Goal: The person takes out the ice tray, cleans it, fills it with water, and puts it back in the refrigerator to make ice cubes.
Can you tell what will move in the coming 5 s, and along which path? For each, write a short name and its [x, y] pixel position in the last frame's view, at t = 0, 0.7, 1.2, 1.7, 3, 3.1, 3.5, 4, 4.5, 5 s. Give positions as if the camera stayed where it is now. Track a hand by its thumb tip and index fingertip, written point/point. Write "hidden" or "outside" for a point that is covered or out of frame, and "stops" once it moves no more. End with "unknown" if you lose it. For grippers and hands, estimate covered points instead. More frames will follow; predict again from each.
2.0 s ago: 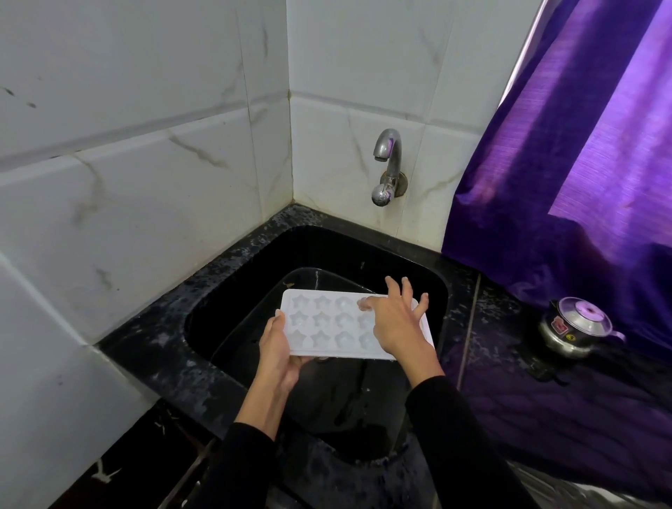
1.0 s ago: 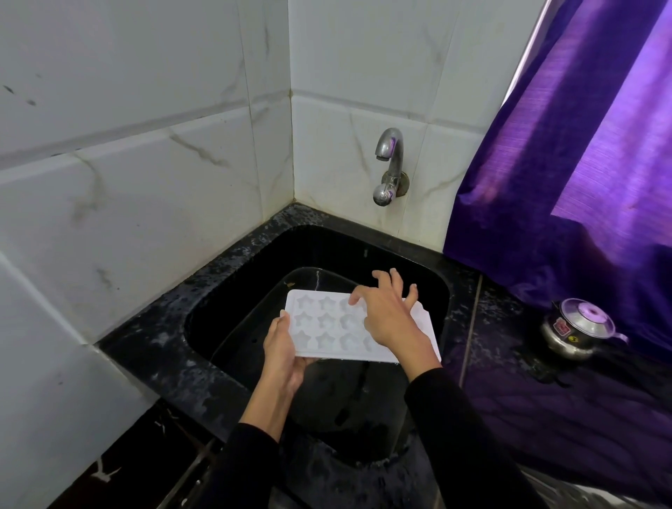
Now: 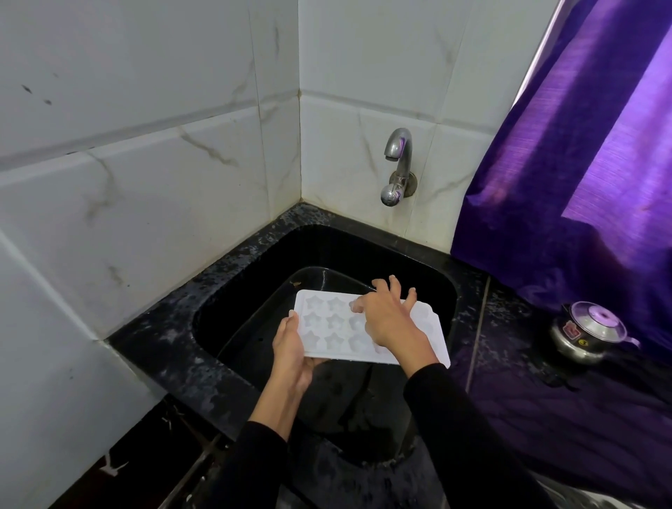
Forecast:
white ice cube tray: [369, 327] [372, 328] [372, 325] [370, 325] [350, 317] [350, 316] [352, 316] [351, 316] [355, 315] [357, 319]
left hand: [295, 311]/[313, 312] [297, 313]/[314, 312] [297, 313]/[312, 312] [294, 312]/[310, 310] [275, 307]/[292, 306] [275, 306]/[293, 306] [278, 306]/[295, 307] [279, 305]/[296, 306] [280, 303]/[299, 303] [284, 307]/[303, 308]
right hand: [384, 321]/[354, 301] [363, 322]/[334, 298] [357, 316]/[336, 300] [339, 322]/[310, 293] [431, 328]/[411, 312] [432, 330]/[406, 310] [436, 338]/[402, 306] [435, 341]/[404, 306] [419, 339]/[382, 306] [418, 344]/[385, 321]

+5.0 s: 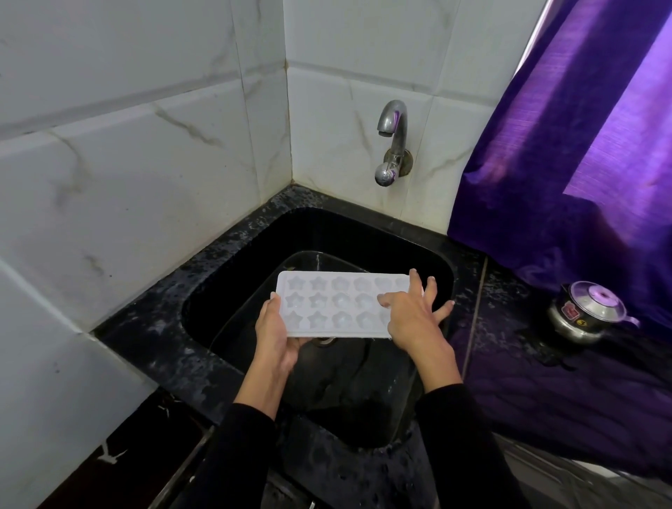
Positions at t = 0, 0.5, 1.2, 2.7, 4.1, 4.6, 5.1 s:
right hand: [414, 329]/[380, 306] [413, 326]/[377, 298] [397, 322]/[359, 298] [374, 314]/[344, 298] [348, 316]/[320, 293] [350, 317]/[323, 293] [342, 313]/[313, 288]

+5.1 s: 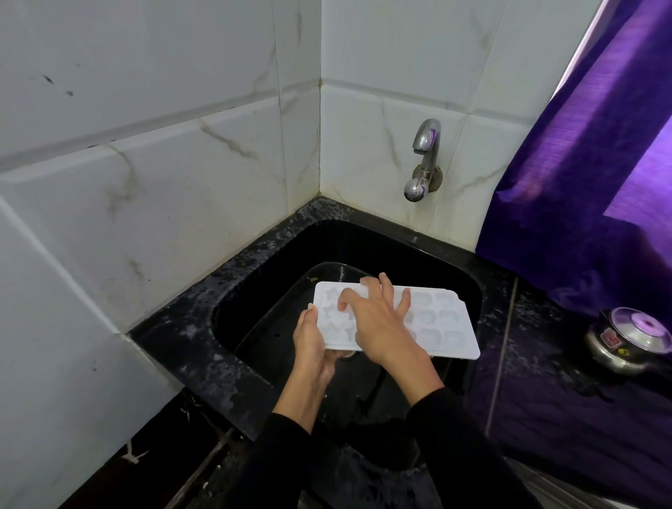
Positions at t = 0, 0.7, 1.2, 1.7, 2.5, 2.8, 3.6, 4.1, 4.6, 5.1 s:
white ice cube tray: [393, 318] [394, 321] [390, 319] [371, 305] [367, 301] [368, 302] [368, 306] [369, 309] [373, 309] [383, 318]
left hand: [314, 308]/[332, 310] [315, 309]/[332, 309] [312, 307]/[330, 306] [292, 296]/[310, 295] [290, 293]/[308, 291] [290, 294]/[308, 292] [290, 294]/[307, 293] [292, 296]/[310, 296] [296, 296]/[313, 295] [303, 307]/[320, 304]
right hand: [371, 329]/[342, 301] [354, 327]/[327, 307] [355, 328]/[326, 301] [472, 320]/[434, 293] [463, 343]/[422, 316] [456, 342]/[421, 314] [437, 345]/[405, 327] [436, 345]/[405, 325] [439, 341]/[411, 319] [442, 363]/[393, 330]

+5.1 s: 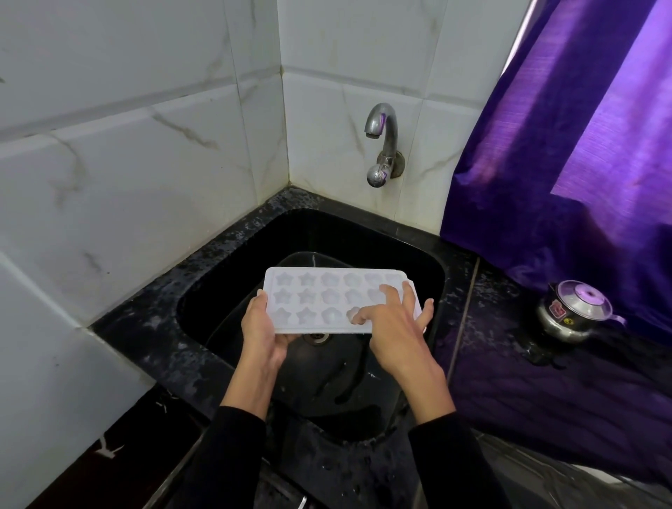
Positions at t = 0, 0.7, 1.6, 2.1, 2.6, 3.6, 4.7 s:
white ice cube tray: [343, 300] [355, 311] [359, 310] [359, 313] [360, 315] [363, 316] [366, 319]
left hand: [264, 292]/[282, 289] [275, 306]/[292, 303] [279, 309]/[297, 305] [279, 313]/[296, 309] [280, 315]/[298, 313] [281, 317]/[299, 312] [287, 319]/[306, 315]
right hand: [395, 338]/[350, 310] [414, 348]/[365, 322] [392, 347]/[345, 321] [390, 346]/[345, 326] [392, 348]/[347, 332] [359, 348]/[322, 330] [323, 356]/[299, 334]

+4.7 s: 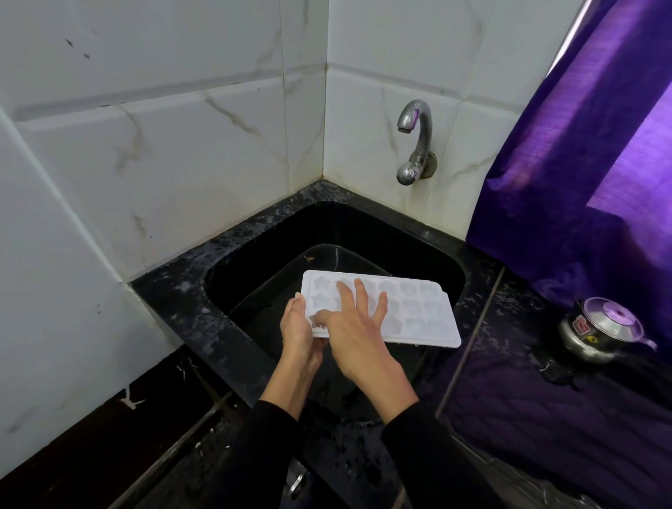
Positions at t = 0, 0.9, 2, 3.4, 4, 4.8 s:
white ice cube tray: [378, 307] [375, 303] [376, 297] [375, 288] [456, 329] [545, 411]
left hand: [302, 297]/[320, 297] [299, 289]/[319, 290] [339, 320]/[342, 332] [339, 306]/[342, 323] [383, 295]/[381, 296] [462, 364]/[458, 350]
right hand: [331, 334]/[311, 311] [431, 297]/[426, 311] [397, 275]/[406, 256] [379, 307]/[387, 276] [534, 353]/[532, 353] [636, 462]/[635, 468]

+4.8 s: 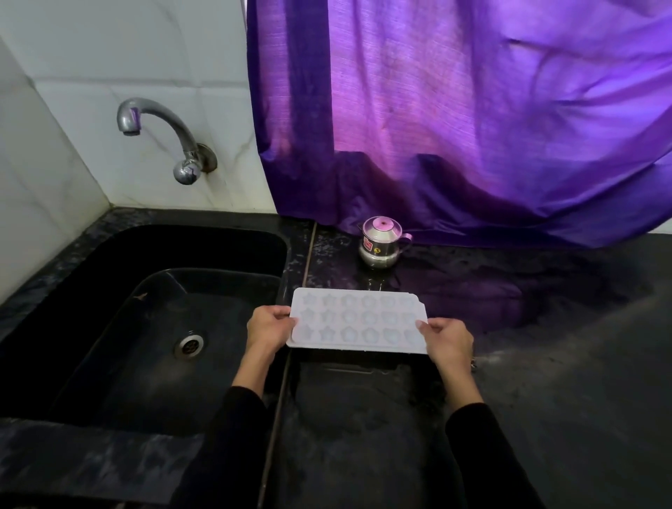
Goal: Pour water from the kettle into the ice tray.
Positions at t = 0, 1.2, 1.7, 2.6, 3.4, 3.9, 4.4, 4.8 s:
small steel kettle with pink lid: [380, 242] [394, 247] [445, 280] [457, 306] [444, 296] [440, 301] [437, 295] [421, 295]
left hand: [293, 319]/[289, 310] [385, 267]/[383, 242] [433, 314]/[425, 277] [451, 345]/[448, 306] [434, 338]/[429, 301] [429, 342]/[426, 306] [420, 336]/[411, 295] [415, 338]/[406, 298]
right hand: [420, 320]/[424, 324] [403, 244]/[407, 258] [460, 271]/[470, 284] [473, 287]/[483, 302] [457, 276]/[469, 296] [455, 280]/[464, 298] [451, 284]/[458, 302] [431, 273]/[444, 292]

